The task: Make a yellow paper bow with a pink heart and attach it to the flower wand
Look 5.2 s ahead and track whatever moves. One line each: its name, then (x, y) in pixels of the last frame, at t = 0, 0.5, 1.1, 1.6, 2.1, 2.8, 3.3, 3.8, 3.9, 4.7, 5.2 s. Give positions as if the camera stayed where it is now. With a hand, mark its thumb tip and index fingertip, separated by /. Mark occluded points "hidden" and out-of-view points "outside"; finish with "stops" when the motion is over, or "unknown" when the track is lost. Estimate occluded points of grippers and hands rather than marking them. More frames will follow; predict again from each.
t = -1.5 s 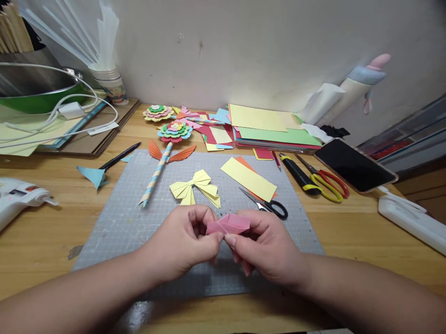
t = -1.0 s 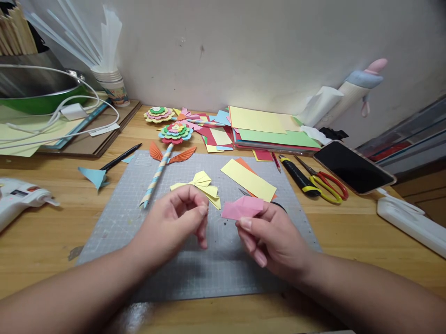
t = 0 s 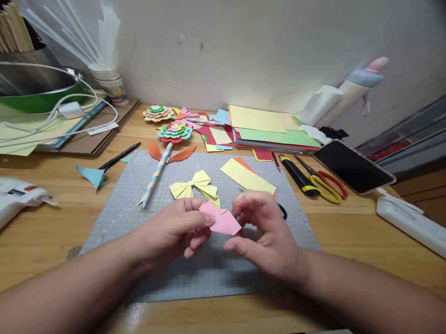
pink folded paper heart: (220, 219) (223, 222) (221, 219) (224, 219) (227, 218) (229, 214) (228, 216) (225, 215) (224, 213) (222, 230) (221, 224)
left hand: (220, 220)/(212, 230) (224, 218)/(214, 230) (224, 231)/(211, 232) (227, 227)/(215, 236) (231, 228)/(217, 237) (228, 228)/(220, 231) (230, 225)/(217, 235) (230, 222)/(215, 235) (228, 219)/(214, 231) (233, 239)/(222, 251) (232, 232)/(231, 246)
right hand: (227, 244)/(236, 220) (234, 232)/(226, 235) (223, 229)/(228, 232) (222, 226)/(235, 227) (223, 222)/(237, 222) (227, 215)/(233, 225) (226, 218)/(231, 227) (223, 220)/(227, 227) (223, 217)/(228, 226) (220, 234)/(230, 235) (226, 217)/(236, 219)

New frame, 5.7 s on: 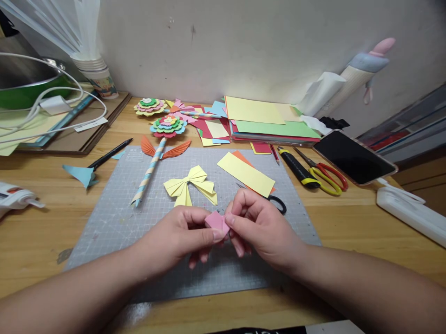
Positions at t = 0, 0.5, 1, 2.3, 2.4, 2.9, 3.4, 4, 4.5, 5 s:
pink folded paper heart: (217, 224) (216, 214) (218, 218) (218, 220) (218, 220) (222, 216) (221, 220) (221, 223) (220, 220) (219, 225)
left hand: (228, 233)/(222, 246) (224, 223)/(212, 238) (223, 225)/(219, 241) (218, 213)/(207, 225) (219, 213)/(208, 227) (227, 220)/(208, 221) (221, 219)/(205, 226) (223, 223)/(204, 229) (229, 231)/(215, 233) (219, 237)/(211, 239)
right hand: (223, 216)/(236, 219) (216, 224)/(225, 217) (217, 225)/(229, 228) (217, 223)/(221, 239) (218, 223)/(219, 239) (220, 219)/(225, 235) (217, 221)/(218, 241) (213, 238)/(221, 245) (221, 235)/(236, 242) (221, 239)/(236, 246)

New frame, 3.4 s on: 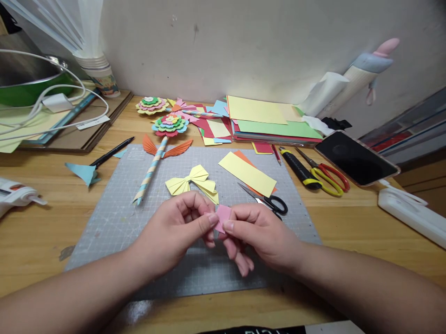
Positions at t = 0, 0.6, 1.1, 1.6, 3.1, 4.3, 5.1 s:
pink folded paper heart: (223, 219) (223, 222) (222, 220) (221, 224) (225, 250) (232, 238) (227, 229)
left hand: (223, 218)/(208, 225) (225, 222)/(207, 228) (231, 230)/(217, 232) (221, 236)/(213, 238) (230, 234)/(219, 253) (221, 222)/(206, 243) (229, 245)/(229, 266)
right hand: (220, 220)/(220, 240) (215, 237)/(223, 244) (223, 234)/(238, 241) (224, 238)/(239, 245) (227, 243)/(239, 255) (221, 234)/(231, 244) (219, 237)/(232, 236)

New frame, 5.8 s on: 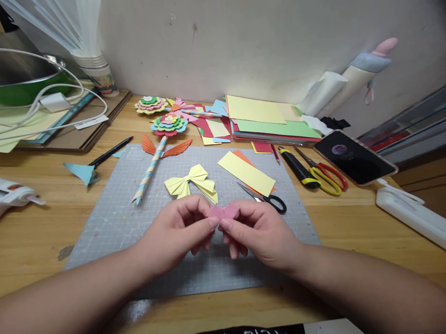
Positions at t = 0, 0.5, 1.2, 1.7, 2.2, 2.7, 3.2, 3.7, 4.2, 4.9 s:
pink folded paper heart: (223, 214) (223, 216) (223, 241) (227, 224) (227, 228) (227, 229) (228, 235) (227, 229) (226, 235) (224, 235)
left hand: (224, 218)/(212, 229) (219, 214)/(213, 221) (217, 227)/(223, 225) (222, 213)/(221, 225) (223, 221)/(220, 229) (225, 226)/(222, 231) (224, 227)/(220, 235) (223, 226)/(217, 237) (223, 226)/(217, 244) (222, 224)/(212, 246)
right hand: (218, 222)/(227, 232) (219, 220)/(228, 230) (223, 224)/(230, 236) (228, 217)/(237, 231) (227, 219)/(237, 236) (227, 220)/(235, 240) (229, 228)/(238, 241) (226, 222)/(235, 240) (226, 228)/(238, 240) (223, 228)/(236, 240)

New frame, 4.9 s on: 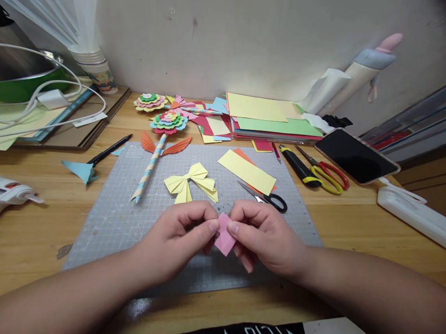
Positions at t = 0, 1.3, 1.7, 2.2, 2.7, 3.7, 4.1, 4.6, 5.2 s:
pink folded paper heart: (224, 234) (232, 215) (231, 216) (231, 220) (230, 220) (229, 223) (229, 222) (228, 221) (227, 227)
left hand: (222, 223)/(212, 245) (226, 222)/(221, 230) (226, 222)/(221, 232) (226, 229)/(218, 236) (228, 229)/(217, 233) (227, 229)/(216, 237) (226, 229)/(216, 237) (226, 230)/(215, 246) (213, 223)/(219, 219)
right hand: (223, 227)/(236, 240) (226, 216)/(233, 234) (227, 217)/(232, 235) (225, 220)/(234, 240) (223, 220)/(236, 242) (224, 225)/(231, 242) (224, 225)/(228, 242) (220, 222)/(236, 244) (228, 224)/(236, 241)

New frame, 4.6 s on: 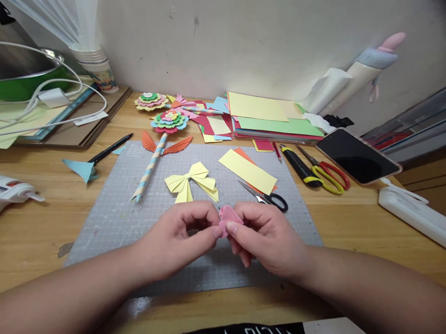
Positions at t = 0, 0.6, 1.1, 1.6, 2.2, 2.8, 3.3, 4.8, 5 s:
left hand: (227, 229)/(215, 245) (214, 222)/(220, 218) (228, 218)/(217, 224) (227, 213)/(217, 222) (223, 210)/(217, 218) (224, 212)/(224, 217) (219, 216)/(221, 219) (223, 218)/(216, 244) (225, 221)/(220, 247)
right hand: (221, 221)/(237, 243) (229, 223)/(237, 240) (223, 216)/(227, 231) (221, 213)/(228, 227) (227, 208)/(233, 222) (227, 211)/(232, 223) (231, 219)/(232, 234) (224, 218)/(234, 231) (224, 218)/(233, 232)

